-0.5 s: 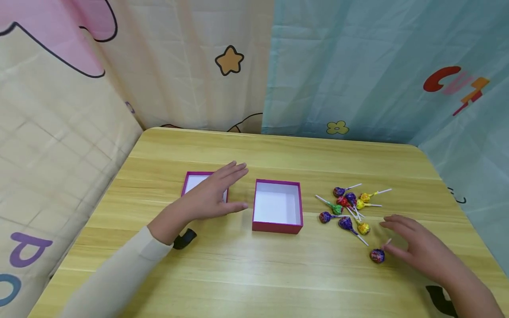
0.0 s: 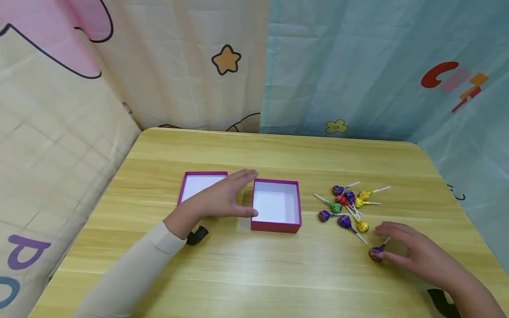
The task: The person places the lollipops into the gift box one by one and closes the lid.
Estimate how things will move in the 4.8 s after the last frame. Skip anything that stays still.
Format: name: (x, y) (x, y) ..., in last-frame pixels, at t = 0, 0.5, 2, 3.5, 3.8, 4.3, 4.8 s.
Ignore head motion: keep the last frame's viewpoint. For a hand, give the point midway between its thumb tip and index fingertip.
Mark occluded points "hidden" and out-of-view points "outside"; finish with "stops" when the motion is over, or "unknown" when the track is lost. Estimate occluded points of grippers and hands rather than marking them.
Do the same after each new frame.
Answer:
purple lollipop: (376, 254) (377, 253) (371, 234) (318, 196) (309, 194) (301, 185) (290, 182)
right hand: (377, 247) (376, 254) (370, 240) (316, 200) (307, 198) (299, 190) (287, 186)

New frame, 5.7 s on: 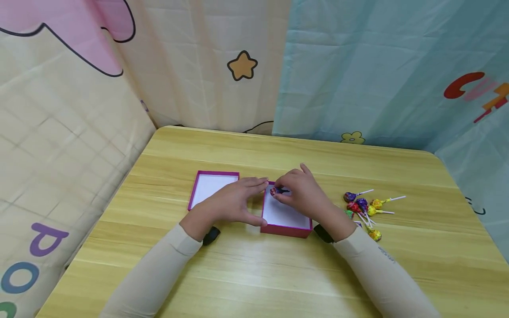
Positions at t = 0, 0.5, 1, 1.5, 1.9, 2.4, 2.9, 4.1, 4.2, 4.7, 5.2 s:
right hand: (273, 194) (268, 199) (266, 198) (266, 198) (270, 195) (294, 189) (322, 196) (335, 223) stops

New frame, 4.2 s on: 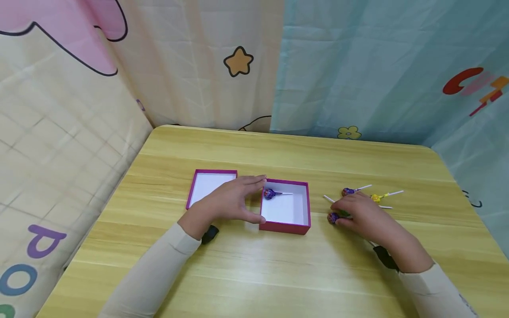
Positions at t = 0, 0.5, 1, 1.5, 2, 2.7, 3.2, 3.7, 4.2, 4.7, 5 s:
purple lollipop: (334, 217) (333, 217) (333, 213) (331, 210) (324, 205) (309, 195) (293, 190) (282, 192) (280, 194) stops
right hand: (333, 219) (331, 221) (332, 218) (328, 215) (322, 210) (308, 201) (290, 195) (278, 196) (276, 198) stops

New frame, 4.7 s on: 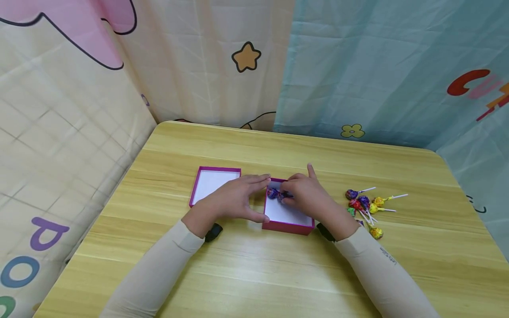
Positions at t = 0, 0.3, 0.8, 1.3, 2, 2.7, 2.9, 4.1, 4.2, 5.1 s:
purple lollipop: hidden (359, 225) (359, 225) (359, 225) (359, 225) (359, 225) (359, 225) (358, 226) (358, 224) (347, 208)
right hand: (279, 199) (279, 200) (279, 199) (291, 195) (339, 202) (358, 220) (359, 224) (356, 229) (356, 228) (345, 212)

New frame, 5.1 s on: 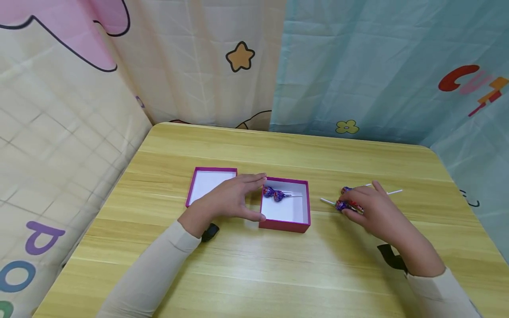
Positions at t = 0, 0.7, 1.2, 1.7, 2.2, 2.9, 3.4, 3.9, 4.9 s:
purple lollipop: (342, 206) (316, 190) (287, 188) (270, 195) (269, 200) stops
right hand: (340, 210) (314, 195) (283, 191) (268, 199) (265, 202) (266, 203) (266, 203) (282, 193) (353, 212)

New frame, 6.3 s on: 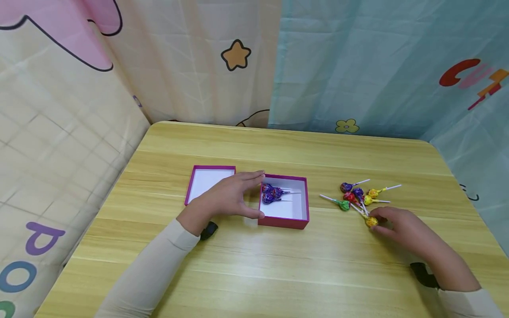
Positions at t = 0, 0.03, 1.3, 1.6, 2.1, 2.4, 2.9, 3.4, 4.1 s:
yellow lollipop: (371, 222) (371, 222) (355, 203) (342, 194) (309, 185) (292, 184) (281, 191) (277, 195) (278, 198)
right hand: (369, 225) (369, 225) (357, 207) (339, 199) (305, 191) (288, 189) (276, 197) (273, 200) (273, 202)

